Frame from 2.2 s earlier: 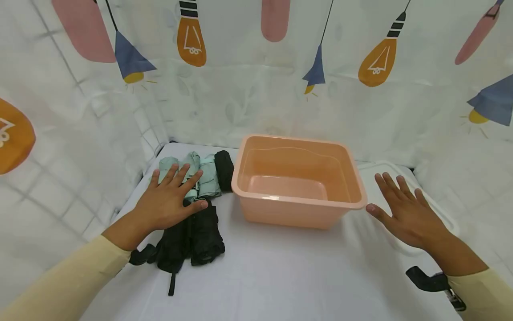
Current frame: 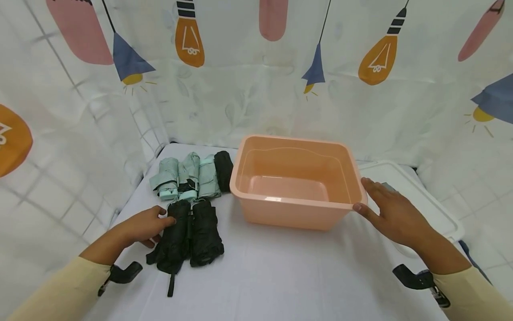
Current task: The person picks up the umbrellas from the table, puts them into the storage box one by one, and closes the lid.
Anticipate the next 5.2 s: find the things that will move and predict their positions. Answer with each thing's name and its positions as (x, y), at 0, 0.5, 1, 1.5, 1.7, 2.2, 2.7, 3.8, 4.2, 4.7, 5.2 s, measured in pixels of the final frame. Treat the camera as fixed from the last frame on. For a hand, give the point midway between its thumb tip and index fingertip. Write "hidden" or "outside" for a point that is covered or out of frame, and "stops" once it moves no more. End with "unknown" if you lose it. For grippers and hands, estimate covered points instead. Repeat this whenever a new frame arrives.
black folded umbrella with loose strap: (173, 237) (172, 237) (172, 237) (171, 226) (174, 221) (186, 201) (195, 184) (221, 164) (233, 162) (244, 162) (295, 195)
left hand: (158, 219) (160, 225) (159, 224) (157, 213) (158, 207) (170, 187) (180, 169) (209, 149) (222, 147) (230, 147) (217, 156)

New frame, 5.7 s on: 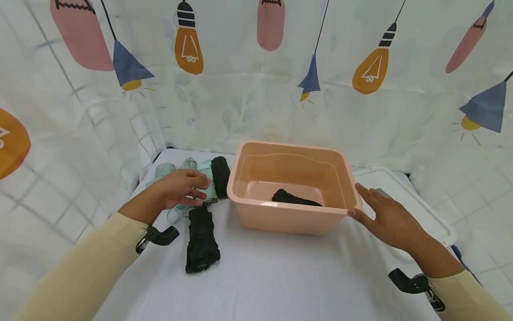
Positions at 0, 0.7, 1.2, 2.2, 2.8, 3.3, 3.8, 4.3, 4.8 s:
black folded umbrella: (202, 240) (202, 240) (202, 240) (202, 239) (203, 235) (204, 214) (206, 187) (217, 169) (232, 167)
left hand: (199, 180) (181, 204) (177, 224) (186, 230) (188, 225) (189, 204) (189, 176) (202, 156) (218, 154)

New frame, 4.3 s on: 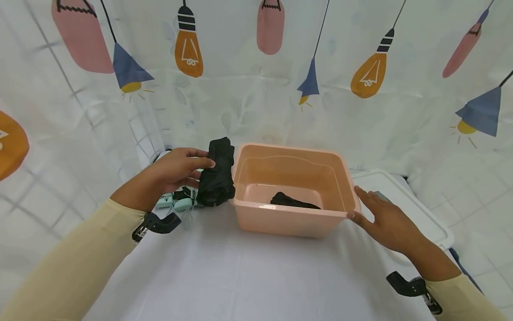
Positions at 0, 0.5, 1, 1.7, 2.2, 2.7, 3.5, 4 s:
black folded umbrella: (217, 172) (232, 169) (259, 192) stops
mint folded umbrella: (164, 198) (164, 198) (164, 198) (164, 198) (164, 198) (164, 198) (163, 186) (163, 186)
left hand: (202, 159) (218, 157) (222, 155) (198, 166) (171, 168) (153, 174) (144, 190) (147, 190)

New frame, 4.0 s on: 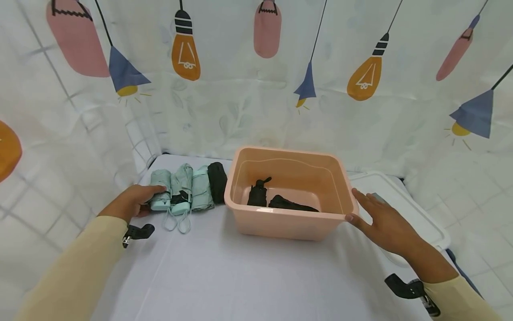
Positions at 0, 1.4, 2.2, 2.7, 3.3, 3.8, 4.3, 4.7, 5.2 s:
mint folded umbrella: (160, 191) (159, 186) (189, 178) (203, 169) (224, 168) (269, 194) stops
left hand: (143, 194) (147, 188) (173, 172) (191, 163) (212, 161) (216, 160) (195, 169) (178, 175) (164, 181)

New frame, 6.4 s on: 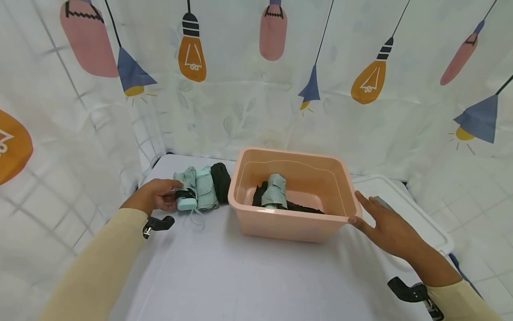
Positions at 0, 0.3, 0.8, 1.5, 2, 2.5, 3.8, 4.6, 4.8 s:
mint folded umbrella with black band: (186, 189) (185, 192) (186, 193) (188, 180) (207, 174) (227, 170) (250, 193) stops
left hand: (169, 187) (170, 191) (170, 193) (170, 173) (190, 165) (209, 161) (203, 167) (183, 189) (184, 190)

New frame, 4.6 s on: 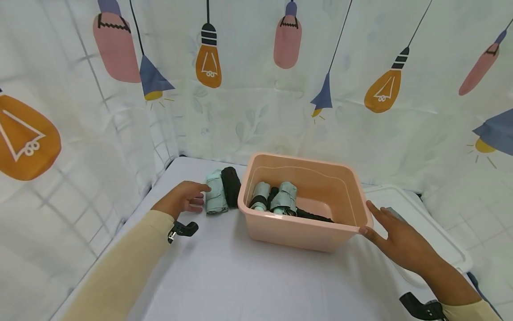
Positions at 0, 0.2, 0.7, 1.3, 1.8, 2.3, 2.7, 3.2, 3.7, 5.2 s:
mint folded umbrella: (216, 192) (216, 192) (217, 191) (218, 191) (218, 191) (217, 195) (214, 194) (214, 186) (218, 178) (262, 187)
left hand: (195, 190) (196, 192) (198, 191) (202, 192) (207, 195) (203, 196) (200, 192) (199, 182) (202, 172) (238, 166)

